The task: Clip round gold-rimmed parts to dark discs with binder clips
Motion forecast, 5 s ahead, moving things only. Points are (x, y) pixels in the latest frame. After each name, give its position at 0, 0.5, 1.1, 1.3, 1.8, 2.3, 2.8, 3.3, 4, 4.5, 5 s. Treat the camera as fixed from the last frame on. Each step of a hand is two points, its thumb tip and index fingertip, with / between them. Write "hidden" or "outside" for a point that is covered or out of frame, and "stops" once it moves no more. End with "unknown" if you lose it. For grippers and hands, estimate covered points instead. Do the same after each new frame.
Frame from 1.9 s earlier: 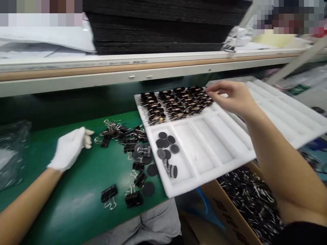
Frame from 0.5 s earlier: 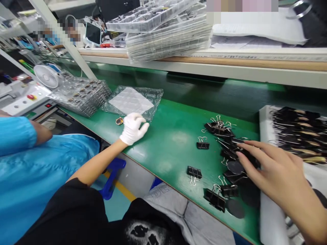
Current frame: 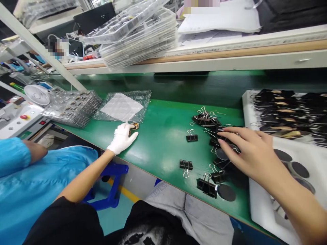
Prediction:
round gold-rimmed part: (134, 126) (164, 120) (167, 119) (171, 119) (205, 118) (214, 122) (227, 127) (224, 127) (218, 137) (216, 140) (234, 136)
round gold-rimmed part: (133, 125) (159, 123) hidden hidden hidden (157, 123) stops
dark round disc: hidden hidden hidden hidden hidden (220, 134) (227, 130) (225, 130) (219, 140) (218, 144) (235, 139)
black binder clip: (192, 137) (192, 137) (192, 137) (192, 137) (192, 137) (192, 137) (192, 137) (192, 137) (199, 135) (205, 132) (222, 138)
left hand: (136, 133)/(134, 128) (164, 125)/(160, 117) (169, 123)/(169, 114) (172, 124)/(174, 114) (197, 124)/(210, 107) (220, 141)/(234, 123) (221, 132)/(217, 129) (210, 124)/(189, 128) (215, 132)/(190, 133) (214, 136)/(191, 131) (214, 138)/(192, 135)
right hand: (223, 139)/(219, 135) (224, 138)/(219, 134) (229, 137)/(223, 134) (273, 139)/(270, 137) (222, 149)/(226, 148) (221, 134)/(231, 134) (219, 136)/(225, 126) (225, 130)/(225, 127) (219, 141)/(217, 137) (219, 143)/(217, 140) (232, 138)/(232, 137)

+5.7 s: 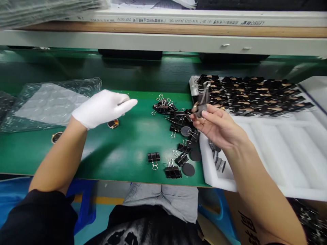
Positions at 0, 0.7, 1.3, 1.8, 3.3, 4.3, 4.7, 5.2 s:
round gold-rimmed part: (199, 112) (194, 115) (184, 123) (183, 128) (190, 119) (175, 127) stops
dark round disc: (201, 111) (195, 115) (186, 123) (184, 129) (191, 120) (174, 130) (174, 128) (172, 128)
black binder clip: (204, 98) (206, 108) (197, 120) (195, 123) (203, 117) (182, 127) (181, 128) (180, 124)
black binder clip: (153, 157) (156, 158) (171, 118) (174, 121) (179, 119) (166, 125) (165, 127) (164, 123)
left hand: (136, 106)/(121, 116) (163, 167)/(142, 158) (177, 117)/(163, 131) (174, 127)/(155, 129) (174, 121)/(165, 130) (173, 127)/(167, 130) (171, 122)/(161, 130) (173, 127)/(162, 132)
right hand: (198, 113)/(196, 109) (198, 113)/(198, 110) (186, 126)/(183, 119) (183, 132)/(180, 126) (183, 124)/(188, 117) (177, 133)/(177, 130) (180, 123)/(177, 126) (177, 126)/(177, 123)

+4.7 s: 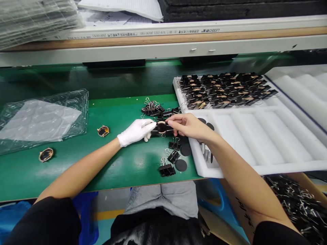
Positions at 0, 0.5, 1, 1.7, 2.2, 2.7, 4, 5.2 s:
round gold-rimmed part: (161, 127) (160, 126) (161, 126) (312, 83) (272, 93) (272, 94) hidden hidden
round gold-rimmed part: (103, 131) (103, 131) (103, 131) (103, 131) (103, 131) (103, 131) (103, 131) (155, 127)
black binder clip: (169, 128) (168, 124) (169, 125) outside hidden hidden hidden hidden
black binder clip: (154, 129) (153, 125) (154, 127) (292, 87) (263, 96) (264, 97) hidden hidden
left hand: (158, 124)/(151, 132) (161, 128)/(152, 133) (161, 129)/(152, 134) (156, 124)/(160, 125) (156, 125)/(162, 124) (155, 126)/(160, 125) (107, 144)/(94, 127) (159, 133)/(157, 120)
right hand: (165, 123)/(165, 127) (164, 126)/(164, 123) (165, 127)/(164, 124) (306, 87)/(307, 81) (275, 97)/(275, 92) (278, 96)/(286, 91) (205, 137)/(196, 126) (158, 124)/(158, 121)

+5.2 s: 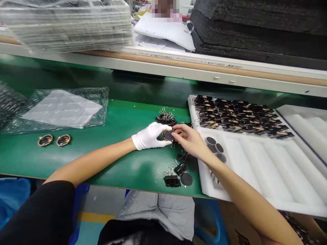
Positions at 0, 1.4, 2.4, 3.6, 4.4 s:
round gold-rimmed part: (168, 135) (175, 139) (186, 127) (195, 126) (179, 134)
dark round disc: (169, 135) (178, 139) (187, 127) (197, 126) (180, 136)
black binder clip: hidden (172, 133) (174, 131) (195, 132) hidden
left hand: (171, 142)/(171, 130) (170, 127)/(163, 140) (169, 136)/(158, 140) (166, 119)/(164, 108) (174, 132)/(166, 135)
right hand: (173, 134)/(172, 130) (178, 138)/(176, 136) (188, 125)/(186, 126) (198, 120)/(198, 124) (177, 135)/(176, 134)

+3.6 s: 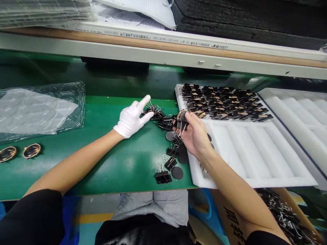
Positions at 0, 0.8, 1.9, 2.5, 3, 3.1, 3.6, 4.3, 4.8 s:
round gold-rimmed part: (181, 119) (166, 129) (165, 137) (180, 140) (176, 147) (176, 148) (174, 140) (167, 131) (169, 133)
dark round disc: (183, 119) (167, 131) (165, 138) (180, 140) (177, 148) (177, 148) (174, 142) (166, 132) (170, 136)
black binder clip: (181, 126) hidden hidden (188, 140) (185, 140) (184, 140) (182, 140) (175, 129) (176, 132)
black binder clip: hidden (161, 124) (159, 128) (166, 142) (168, 147) (168, 147) (165, 141) (157, 132) (162, 135)
left hand: (151, 113)/(148, 102) (160, 127)/(152, 131) (156, 133)/(143, 137) (162, 147)/(146, 147) (162, 153)/(148, 153) (163, 153)/(147, 152) (164, 135)/(158, 155) (163, 135)/(153, 141) (165, 139)/(156, 143)
right hand: (184, 112)/(184, 116) (163, 131)/(163, 129) (163, 137)/(162, 136) (180, 148)/(175, 140) (177, 153)/(166, 144) (178, 153)/(167, 144) (174, 140)/(167, 134) (177, 138)/(177, 107) (178, 113)/(175, 131)

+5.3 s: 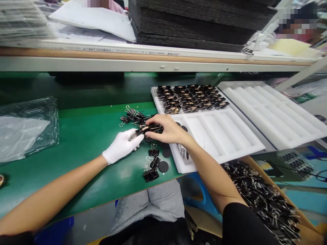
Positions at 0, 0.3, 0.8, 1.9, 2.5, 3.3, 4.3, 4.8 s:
round gold-rimmed part: (145, 129) (180, 136) (243, 109) (229, 111) stops
round gold-rimmed part: (2, 180) (2, 180) (2, 180) (2, 180) (2, 180) (66, 169) (104, 141) (113, 137)
round gold-rimmed part: hidden hidden hidden hidden outside (27, 165) (94, 127) (106, 126)
black binder clip: (154, 128) (189, 133) hidden (235, 109) stops
black binder clip: (139, 133) (177, 138) (235, 109) (224, 112) stops
left hand: (144, 135)/(141, 139) (143, 148)/(150, 136) (142, 135)/(147, 133) (147, 138)/(149, 136) (94, 165)/(94, 153) (74, 170)/(65, 159) (39, 141)/(42, 150) (121, 137)/(115, 124)
right hand: (146, 131)/(146, 125) (190, 132)/(184, 132) (244, 110)/(239, 103) (248, 99)/(241, 94) (160, 133)/(158, 128) unknown

